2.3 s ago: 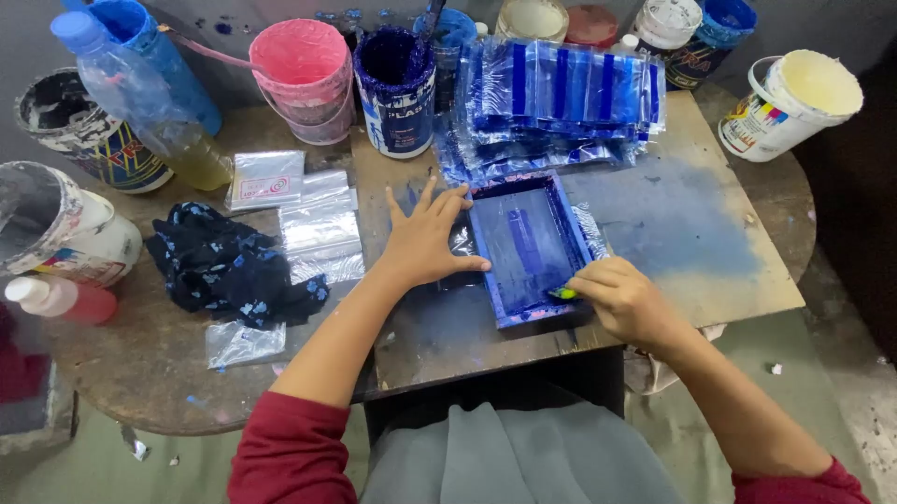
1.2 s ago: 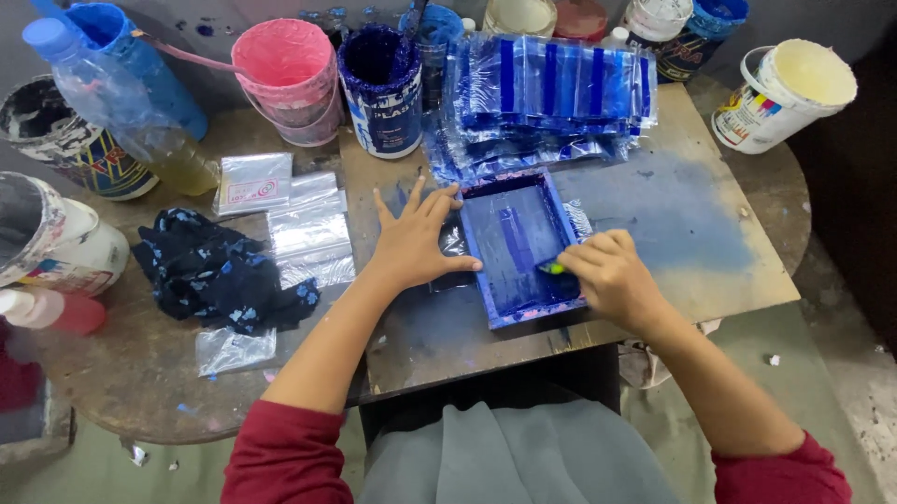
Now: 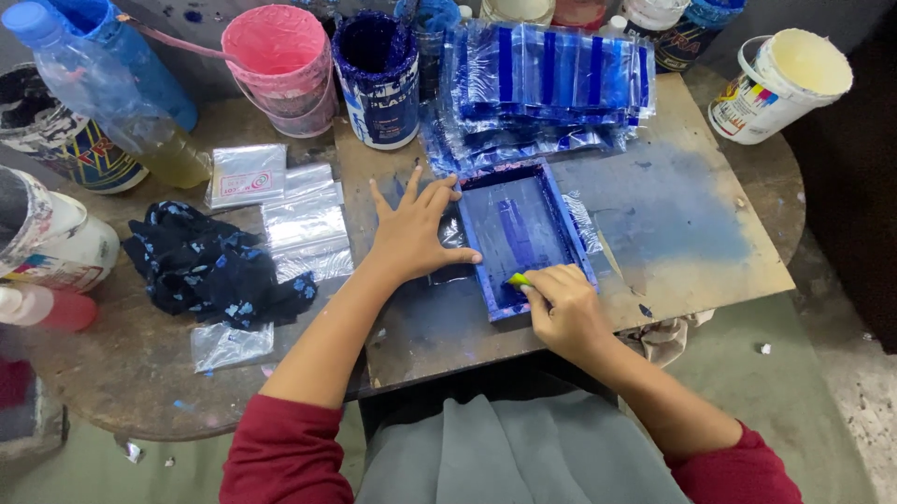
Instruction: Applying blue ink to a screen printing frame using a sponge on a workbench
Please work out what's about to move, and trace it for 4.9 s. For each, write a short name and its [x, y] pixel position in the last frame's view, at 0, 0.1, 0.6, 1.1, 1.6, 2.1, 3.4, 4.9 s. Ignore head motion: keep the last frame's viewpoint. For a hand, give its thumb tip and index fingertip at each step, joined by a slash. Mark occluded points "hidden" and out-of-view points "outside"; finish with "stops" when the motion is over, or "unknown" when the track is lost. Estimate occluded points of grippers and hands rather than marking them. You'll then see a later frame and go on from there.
yellow-green sponge squeegee: [517, 281] [517, 279] [530, 213] [508, 238] [520, 185] [502, 218] [498, 258] [505, 206]
right hand: [524, 284]/[520, 280] [526, 285]/[521, 278] [536, 212]/[532, 205] [518, 243]/[515, 240] [532, 187]/[531, 186] [521, 213]/[508, 216] [516, 252]/[498, 257] [517, 209]/[514, 208]

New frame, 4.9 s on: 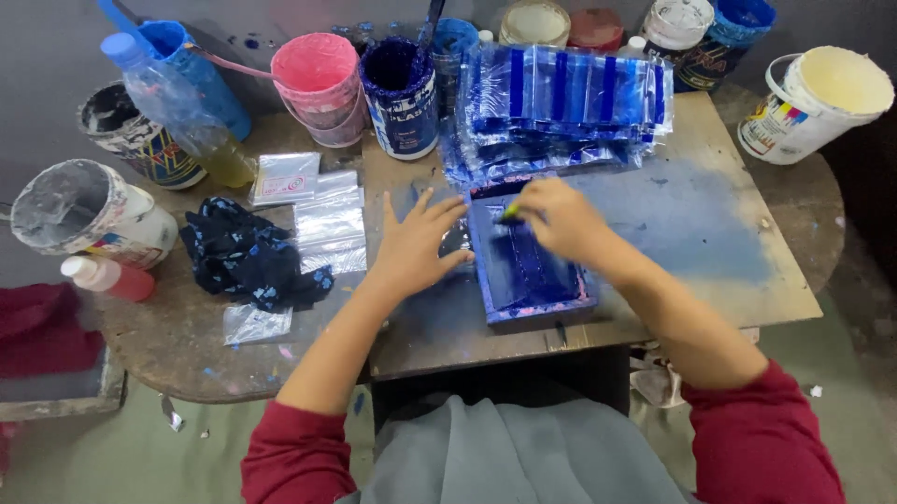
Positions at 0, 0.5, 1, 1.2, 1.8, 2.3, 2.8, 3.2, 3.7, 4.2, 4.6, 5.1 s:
yellow-green sponge squeegee: [509, 211] [502, 217] [526, 297] [526, 238] [533, 258] [540, 229] [527, 204] [551, 284] [503, 189] [522, 281] [491, 199] [502, 273]
left hand: [471, 256]/[466, 210] [489, 316]/[476, 268] [488, 319]/[477, 269] [485, 319]/[475, 270] [482, 312]/[469, 268] [479, 301]/[469, 261] [477, 259]/[470, 205] [478, 257]/[467, 204] [479, 239]/[467, 207] [480, 238]/[467, 196] [478, 253]/[464, 207] [476, 254]/[463, 207]
right hand: [520, 214]/[518, 213] [515, 212]/[509, 217] [543, 295]/[525, 292] [540, 239]/[528, 240] [550, 255]/[533, 255] [550, 229]/[544, 229] [539, 198]/[533, 201] [569, 282]/[557, 281] [511, 190]/[511, 188] [538, 276]/[525, 277] [499, 198]/[498, 202] [517, 267]/[505, 270]

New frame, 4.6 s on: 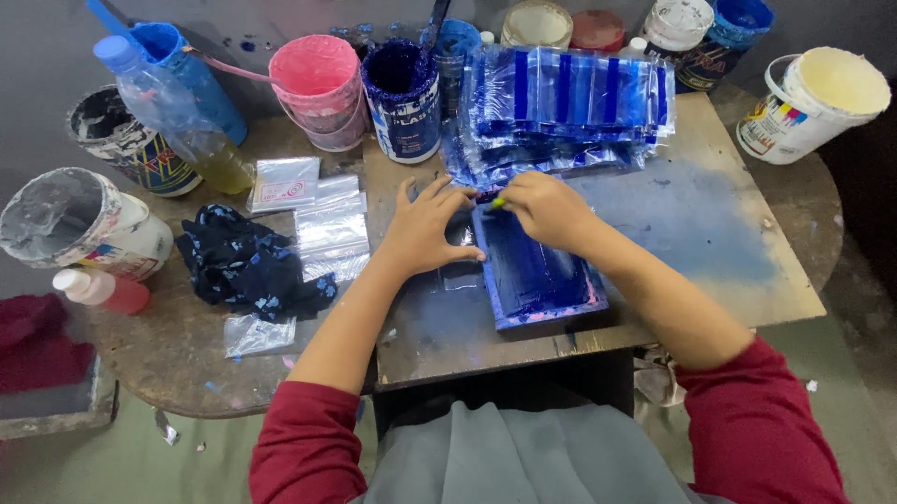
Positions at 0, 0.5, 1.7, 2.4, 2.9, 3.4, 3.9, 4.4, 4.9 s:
yellow-green sponge squeegee: [496, 203] [508, 278] [551, 292] [544, 250] [535, 217] [528, 242] [543, 235] [551, 243] [543, 292]
right hand: [504, 202]/[503, 206] [524, 271]/[511, 274] [564, 290]/[557, 296] [556, 245]/[548, 252] [545, 214]/[539, 220] [538, 238]/[532, 245] [552, 233]/[549, 236] [567, 239]/[557, 241] [551, 301]/[546, 293]

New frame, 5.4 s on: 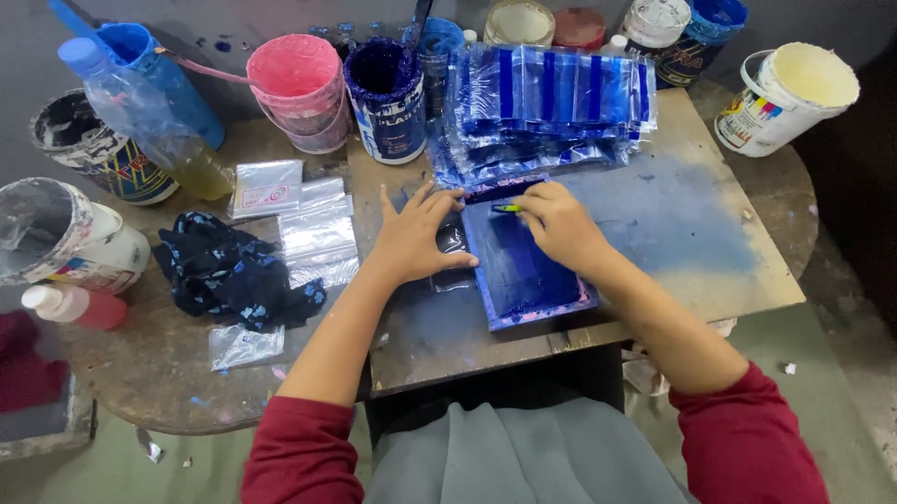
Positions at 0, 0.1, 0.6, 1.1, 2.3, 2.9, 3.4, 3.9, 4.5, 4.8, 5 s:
yellow-green sponge squeegee: [506, 209] [504, 220] [534, 243] [522, 245] [509, 300] [472, 202] [510, 310] [499, 199] [521, 238] [513, 199] [528, 249]
right hand: [521, 209]/[515, 206] [515, 225]/[513, 220] [547, 247]/[543, 246] [540, 243]/[529, 243] [537, 293]/[522, 292] [487, 201]/[485, 202] [535, 305]/[518, 306] [508, 196]/[506, 200] [540, 235]/[535, 241] [526, 198]/[523, 201] [544, 247]/[535, 249]

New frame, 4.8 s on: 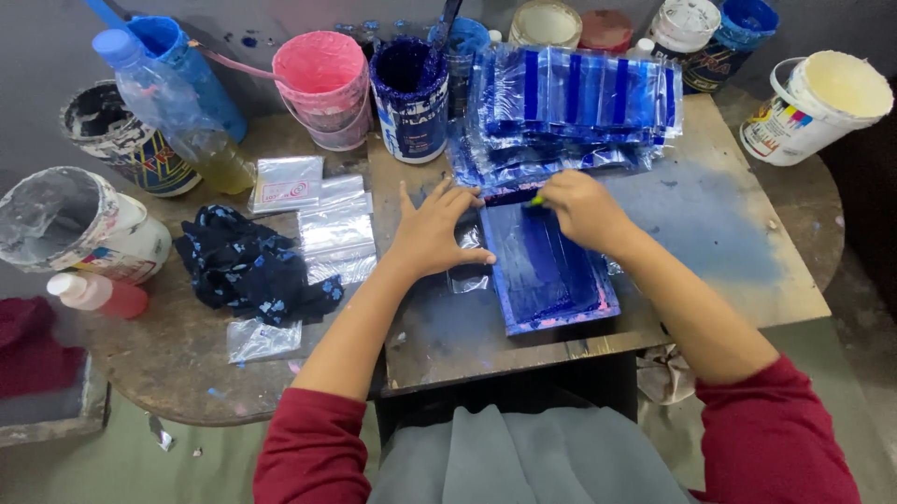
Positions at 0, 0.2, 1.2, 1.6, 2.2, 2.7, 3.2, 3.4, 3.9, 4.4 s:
yellow-green sponge squeegee: [535, 200] [550, 251] [555, 297] stops
blue screen printing frame: [547, 259] [545, 257] [544, 257] [544, 254] [541, 252] [541, 251] [516, 244] [489, 242] [474, 247] [486, 257]
left hand: [495, 259]/[481, 209] [495, 260]/[480, 209] [489, 242]/[465, 230] [498, 247]/[471, 261] [490, 244]/[471, 261] [487, 244]/[471, 261] [466, 238]/[448, 253] [443, 234]/[422, 246] [418, 235]/[406, 252] [440, 241]/[422, 254]
right hand: [545, 200]/[541, 203] [561, 249]/[553, 252] [623, 224]/[617, 214] [606, 239]/[607, 197] [607, 240]/[606, 197] [606, 241]/[606, 198] [609, 239]/[606, 200] [608, 239]/[606, 201] [622, 230]/[621, 199] [558, 203]/[554, 161]

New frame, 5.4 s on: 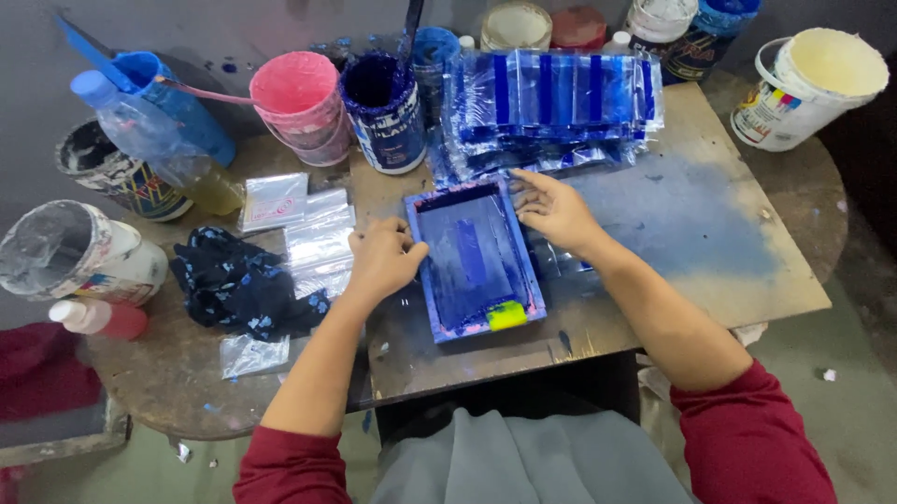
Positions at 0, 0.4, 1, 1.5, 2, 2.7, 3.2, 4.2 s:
blue screen printing frame: [474, 258] [482, 259] [477, 259] [467, 255] [455, 248] [455, 256] [464, 255] [467, 257]
left hand: [423, 247]/[412, 258] [430, 249]/[418, 265] [424, 248]/[413, 264] [408, 244]/[405, 255] [394, 239]/[393, 252] [397, 243]/[394, 252] [407, 245]/[403, 256] [395, 248]/[382, 249]
right hand: [519, 220]/[514, 170] [530, 218]/[519, 170] [524, 219]/[514, 175] [528, 214]/[514, 174] [536, 223]/[507, 187] [540, 219]/[515, 183] [521, 222]/[515, 174] [526, 215]/[518, 179]

